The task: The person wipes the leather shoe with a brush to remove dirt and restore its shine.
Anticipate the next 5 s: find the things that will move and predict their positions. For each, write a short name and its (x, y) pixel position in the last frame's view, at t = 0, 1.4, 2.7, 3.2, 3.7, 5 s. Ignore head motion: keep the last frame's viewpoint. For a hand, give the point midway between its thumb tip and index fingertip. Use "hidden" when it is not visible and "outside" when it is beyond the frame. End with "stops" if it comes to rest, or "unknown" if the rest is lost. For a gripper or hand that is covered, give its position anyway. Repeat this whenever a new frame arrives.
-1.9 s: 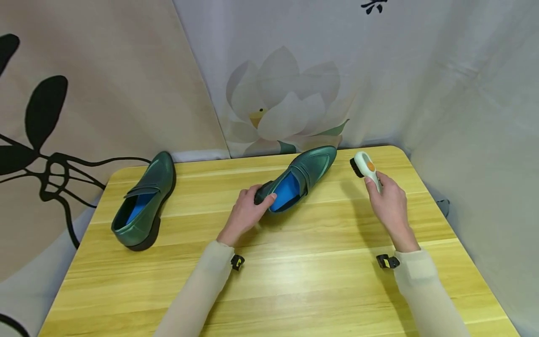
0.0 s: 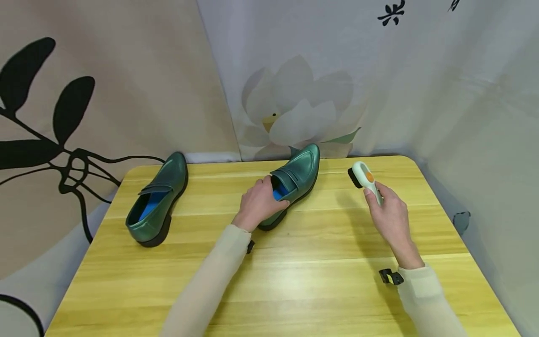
green leather loafer: (291, 184) (211, 192) stops
green leather loafer: (157, 199) (157, 199) (161, 194) (159, 192) (155, 175) (288, 202)
white and orange shoe brush: (365, 179) (353, 181) (355, 184) (355, 184) (354, 183) (366, 183)
left hand: (274, 189) (200, 194) (151, 201) (146, 201) (139, 185) (273, 199)

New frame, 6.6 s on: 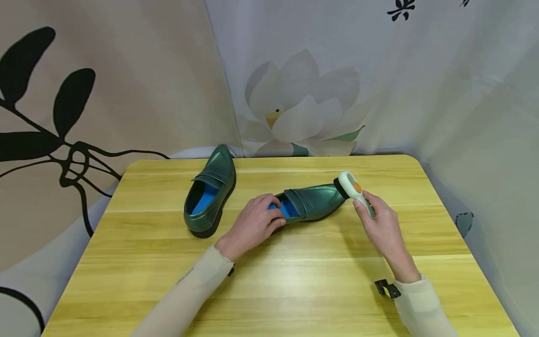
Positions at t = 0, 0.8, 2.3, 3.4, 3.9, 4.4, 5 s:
white and orange shoe brush: (353, 188) (333, 203) (288, 226) (298, 214) (293, 217) (298, 218) (313, 208)
left hand: (279, 221) (277, 201) stops
right hand: (353, 196) (332, 209) (293, 227) (298, 217) (294, 220) (299, 220) (313, 214)

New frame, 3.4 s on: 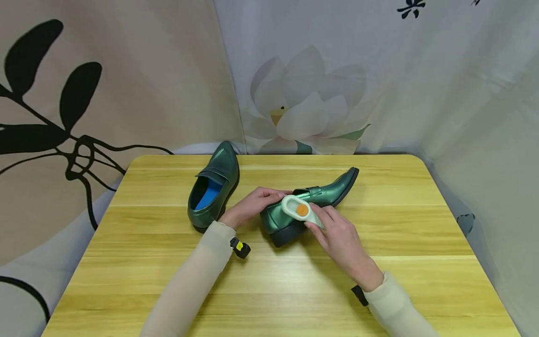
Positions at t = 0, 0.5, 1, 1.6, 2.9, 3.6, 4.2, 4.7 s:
white and orange shoe brush: (302, 212) (297, 215) (301, 216) (317, 207) (351, 188) (365, 177) (361, 184) (368, 171)
left hand: (281, 195) (282, 196) (283, 197) (281, 197) (286, 201) stops
right hand: (302, 215) (298, 218) (303, 218) (317, 212) (351, 195) (363, 184) (362, 191) (368, 178)

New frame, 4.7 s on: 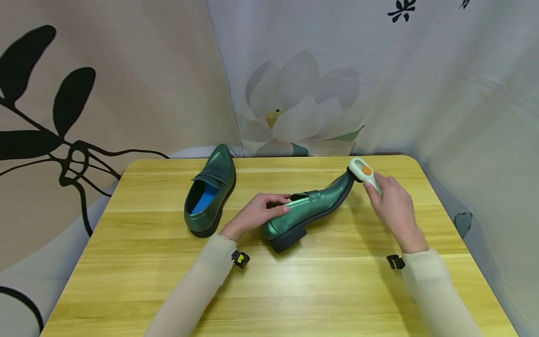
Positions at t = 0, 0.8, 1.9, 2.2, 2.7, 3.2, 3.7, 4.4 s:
white and orange shoe brush: (364, 172) (347, 189) (326, 199) (328, 202) (344, 195) (359, 184) (349, 196) (351, 192)
right hand: (363, 179) (347, 195) (327, 205) (331, 208) (344, 201) (356, 191) (349, 202) (352, 198)

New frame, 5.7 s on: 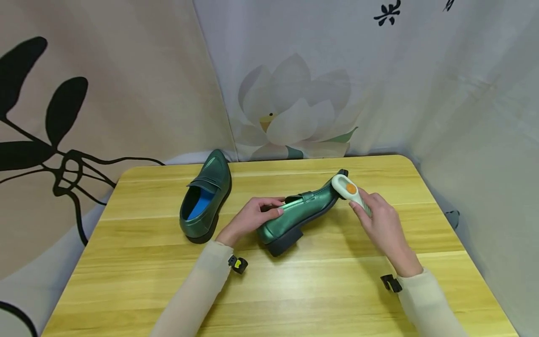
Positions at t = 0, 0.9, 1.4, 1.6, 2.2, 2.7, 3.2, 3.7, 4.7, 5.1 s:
white and orange shoe brush: (349, 190) (320, 213) (305, 230) (318, 223) (307, 228) (298, 229) (293, 226) (285, 233) (309, 207) (310, 207)
right hand: (350, 196) (322, 218) (307, 234) (318, 229) (307, 232) (298, 231) (295, 229) (286, 235) (305, 214) (309, 214)

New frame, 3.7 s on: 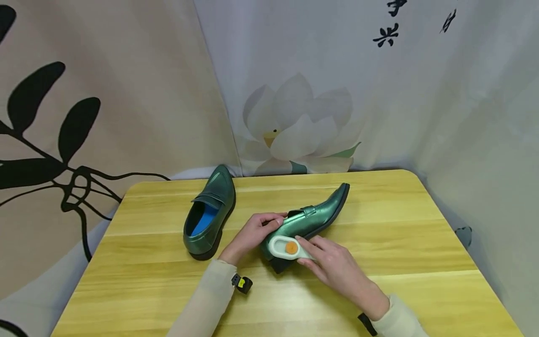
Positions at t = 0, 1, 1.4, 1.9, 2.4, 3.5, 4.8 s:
white and orange shoe brush: (290, 248) (314, 221) (315, 221) (316, 228) (313, 231) (353, 177) (339, 205)
right hand: (290, 250) (310, 228) (313, 228) (317, 231) (314, 233) (355, 182) (339, 211)

